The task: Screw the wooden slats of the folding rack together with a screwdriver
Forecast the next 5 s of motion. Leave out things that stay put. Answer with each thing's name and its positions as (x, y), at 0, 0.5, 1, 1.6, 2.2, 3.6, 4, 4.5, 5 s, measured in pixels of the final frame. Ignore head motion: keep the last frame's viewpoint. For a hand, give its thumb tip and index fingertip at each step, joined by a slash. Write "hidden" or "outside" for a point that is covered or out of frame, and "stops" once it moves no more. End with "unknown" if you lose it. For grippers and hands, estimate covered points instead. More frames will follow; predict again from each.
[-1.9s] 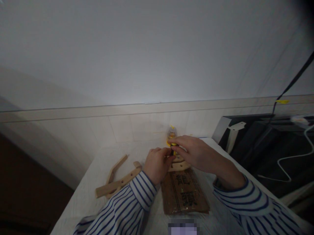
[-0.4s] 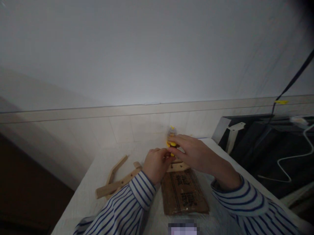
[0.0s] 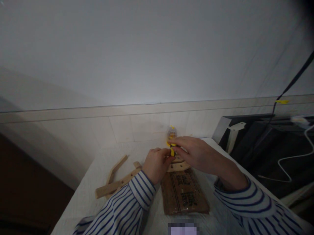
right hand: (175, 148)/(168, 144) (172, 149)/(170, 146) (171, 149)/(172, 148) (174, 148)/(168, 145) (172, 148)/(169, 146) (173, 148)/(172, 148) (172, 148)/(174, 149) (171, 149)/(167, 142) (172, 148)/(168, 147)

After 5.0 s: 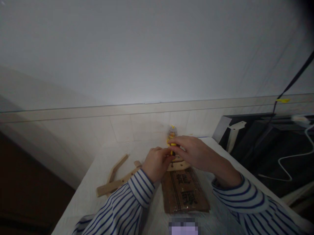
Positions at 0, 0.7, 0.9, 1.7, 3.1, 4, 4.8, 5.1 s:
right hand: (171, 147)/(168, 146) (170, 148)/(173, 149) (169, 148)/(173, 149) (174, 148)/(168, 143) (171, 147)/(173, 147) (172, 148)/(167, 139) (173, 148)/(169, 145) (172, 148)/(170, 146)

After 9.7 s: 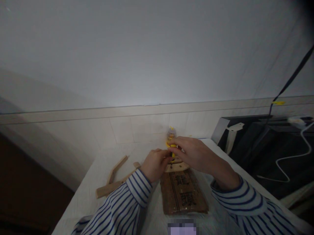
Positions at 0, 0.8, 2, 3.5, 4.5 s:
left hand: (171, 158)/(174, 157) (173, 158)/(171, 157) (172, 158)/(172, 157) (163, 171)/(161, 162) (162, 169)/(162, 164)

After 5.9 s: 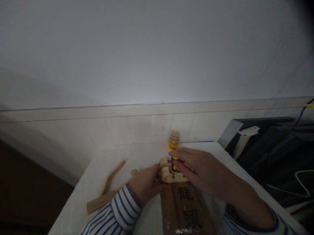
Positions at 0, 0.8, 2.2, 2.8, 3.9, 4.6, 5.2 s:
yellow and black screwdriver: (174, 164) (171, 154) stops
left hand: (165, 186)/(162, 174) (166, 180)/(167, 172) stops
right hand: (177, 161)/(167, 156) (177, 157)/(165, 152) (177, 152)/(169, 154) (178, 153)/(168, 156) (181, 154)/(168, 152) stops

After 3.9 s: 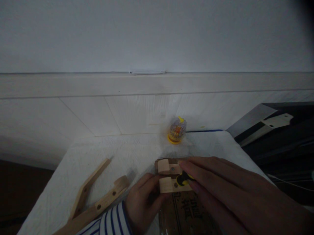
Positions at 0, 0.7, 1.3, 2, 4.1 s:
yellow and black screwdriver: (184, 178) (184, 178) (184, 177) (183, 177) (220, 194)
pair of curved wooden slats: (176, 176) (176, 176) (176, 176) (176, 176) (188, 179)
left hand: (166, 193)/(169, 180) (166, 193)/(169, 180) (167, 192)/(169, 180) (166, 193)/(166, 180) (189, 229)/(182, 225)
right hand: (207, 183)/(176, 170) (208, 181)/(178, 170) (205, 183)/(176, 171) (205, 184)/(175, 172) (240, 202)/(213, 183)

